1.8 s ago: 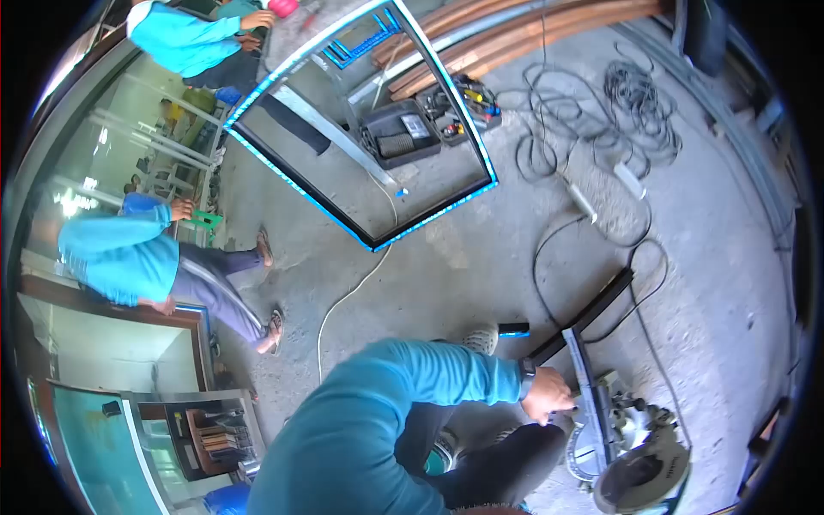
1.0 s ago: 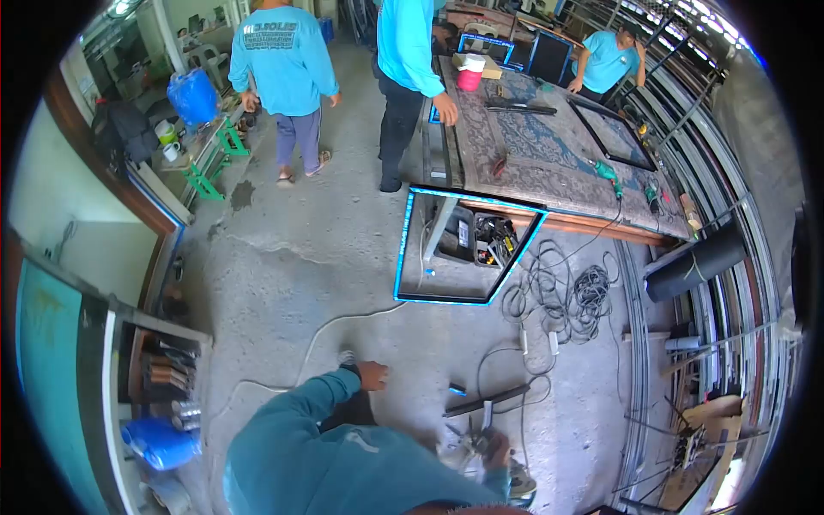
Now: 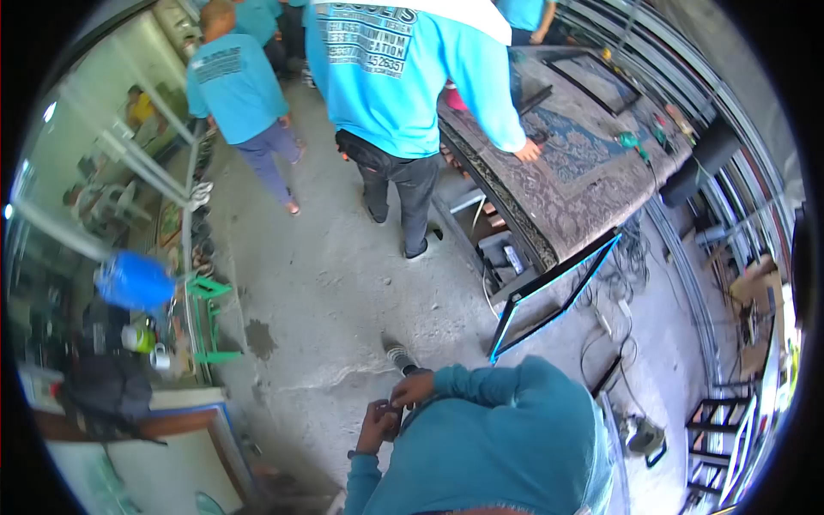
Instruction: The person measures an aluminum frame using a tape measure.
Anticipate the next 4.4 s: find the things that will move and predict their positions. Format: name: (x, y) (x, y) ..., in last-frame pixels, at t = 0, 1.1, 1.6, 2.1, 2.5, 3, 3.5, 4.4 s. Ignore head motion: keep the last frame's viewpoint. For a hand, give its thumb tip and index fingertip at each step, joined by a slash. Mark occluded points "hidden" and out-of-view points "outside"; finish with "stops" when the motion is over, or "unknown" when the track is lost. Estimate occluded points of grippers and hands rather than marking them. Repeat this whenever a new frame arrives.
black and yellow tape measure: (391, 420) (231, 168) (236, 148) (276, 86) (318, 58) (326, 57) (328, 62) hidden
left hand: (393, 415)/(385, 402) (237, 161)/(237, 166) (239, 144)/(238, 150) (284, 83)/(281, 87) (325, 57)/(324, 60) (334, 57)/(331, 59) stops
right hand: (394, 406)/(394, 404) (256, 128)/(258, 135) (281, 81)/(286, 85) (313, 55)/(317, 59) (345, 45)/(348, 50) (355, 38)/(359, 44) (385, 24)/(391, 31) (328, 94)/(328, 101)

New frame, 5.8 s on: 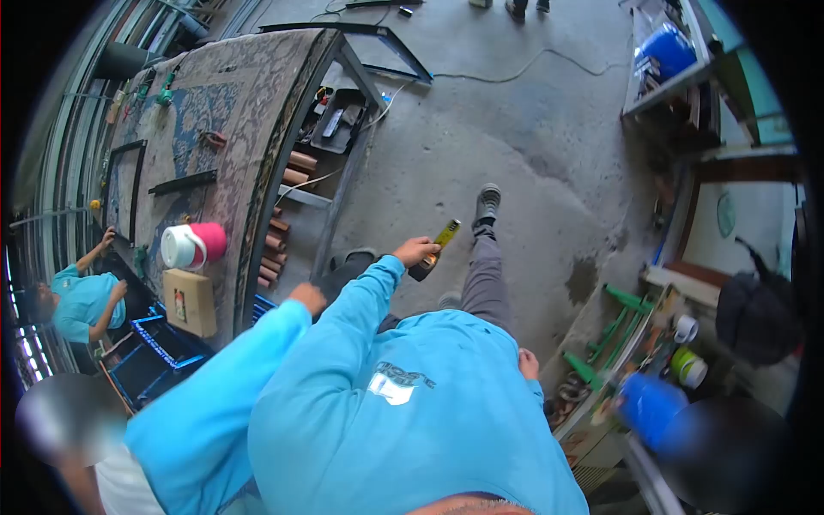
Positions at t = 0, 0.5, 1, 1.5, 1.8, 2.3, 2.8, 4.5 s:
black and yellow tape measure: (422, 265) (339, 75) (262, 52) (259, 42) (229, 46) (228, 60) hidden hidden
left hand: (438, 247)/(435, 252) (331, 60)/(336, 69) (271, 43)/(251, 50) (268, 38)/(249, 45) (236, 41)/(224, 50) (234, 59)/(220, 67) (228, 62)/(219, 78) unknown
right hand: (520, 348)/(519, 347) (580, 114)/(579, 119) outside outside (334, 6)/(337, 9) (310, 63)/(312, 66) (318, 86)/(320, 89) unknown

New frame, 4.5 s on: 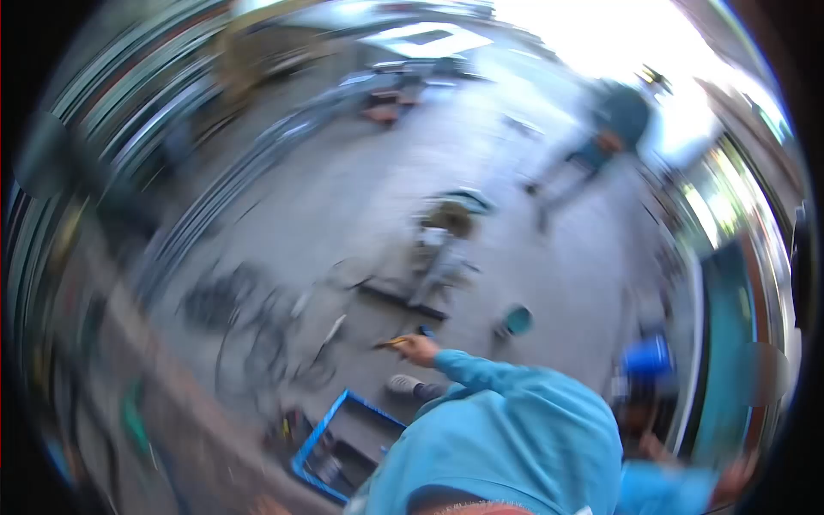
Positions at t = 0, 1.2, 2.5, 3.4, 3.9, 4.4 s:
black and yellow tape measure: hidden outside (479, 489) outside outside outside

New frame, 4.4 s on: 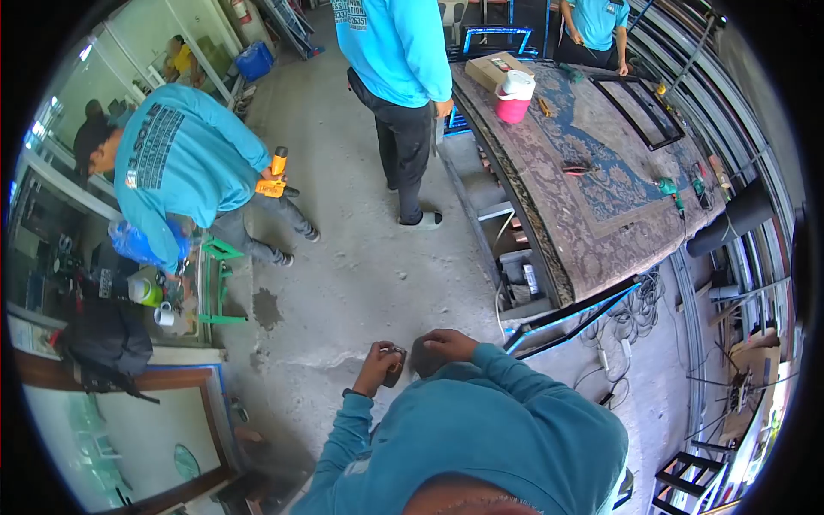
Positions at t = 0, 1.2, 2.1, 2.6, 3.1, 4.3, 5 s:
black and yellow tape measure: (391, 367) (262, 101) (316, 29) (347, 32) (375, 23) (408, 36) (421, 120)
black aluminum frame: hidden hidden (485, 88) (485, 88) (487, 84) (380, 92) (304, 171)
left hand: (398, 355)/(393, 346) (274, 98)/(274, 103) (320, 37)/(320, 38) (354, 30)/(353, 31) (383, 22)/(381, 23) (405, 37)/(406, 39) (424, 127)/(421, 127)
right hand: (428, 344)/(426, 341) (282, 66)/(282, 67) (345, 20)/(342, 22) (418, 22)/(427, 25) (462, 36)/(469, 34) (358, 30)/(364, 33) (275, 100)/(269, 112)

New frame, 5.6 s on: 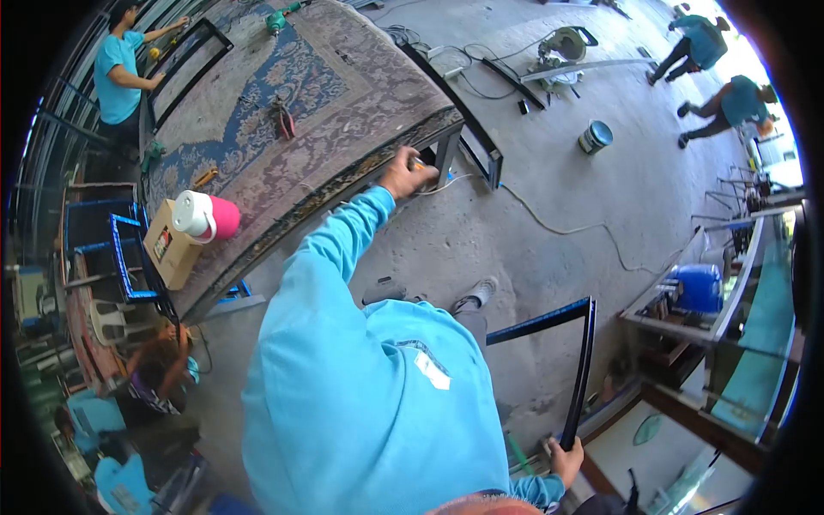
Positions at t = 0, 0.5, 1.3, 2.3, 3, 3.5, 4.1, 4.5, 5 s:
black and yellow tape measure: (420, 165) (364, 112) stops
black aluminum frame with bright blue tape: (463, 122) (463, 122) (447, 92) (505, 164) (523, 229) (500, 287) (458, 322) (378, 321) (312, 335)
black aluminum frame: (534, 380) (624, 259) (576, 137) (575, 122) (552, 127) (552, 124) (556, 127) (560, 135) (546, 138)
left hand: (436, 173)/(417, 157) (394, 102)/(373, 93) (492, 116)/(477, 103) (562, 210)/(539, 199) (576, 270)/(551, 269) (554, 316)/(532, 324) (498, 336)/(490, 341) (391, 333)/(394, 333) (303, 326)/(316, 340)
right hand: (554, 443)/(564, 442) (675, 288)/(680, 270) (646, 143)/(644, 129) (634, 130)/(634, 119) (615, 130)/(615, 122) (611, 126)/(610, 116) (614, 132)/(614, 122) (614, 146)/(615, 135) (593, 162)/(598, 160)

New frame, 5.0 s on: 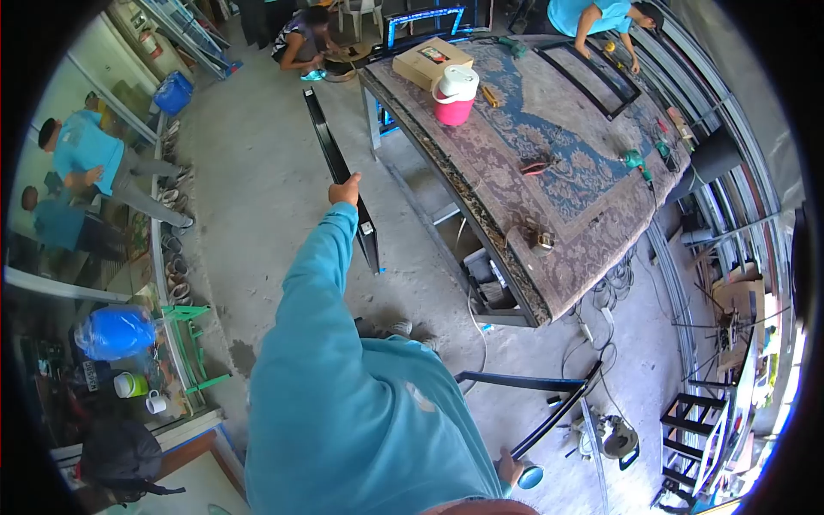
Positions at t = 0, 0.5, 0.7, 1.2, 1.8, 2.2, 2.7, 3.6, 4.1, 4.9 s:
black aluminum frame with bright blue tape: (346, 184) (344, 142) (341, 116) (341, 83) (358, 134) (373, 136) (383, 137) stops
black aluminum frame: (524, 415) (524, 379) (525, 365) (523, 360) (509, 343) (496, 339) (474, 347) (462, 365) stops
left hand: (358, 174)/(343, 186) (359, 128)/(349, 136) (356, 88)/(351, 94) (352, 55)/(351, 60) (380, 104)/(365, 114) (398, 123)/(380, 131) (414, 125)/(395, 134) (403, 187)/(392, 196) (405, 223)/(397, 221) (395, 229)/(387, 225)
right hand: (503, 450)/(506, 456) (491, 413)/(492, 422) (486, 398)/(483, 409) (481, 379)/(484, 391) (454, 380)/(458, 393) (441, 384)/(445, 396) (427, 372)/(432, 385) (403, 384)/(412, 402) (408, 381)/(415, 397) (423, 382)/(430, 395)

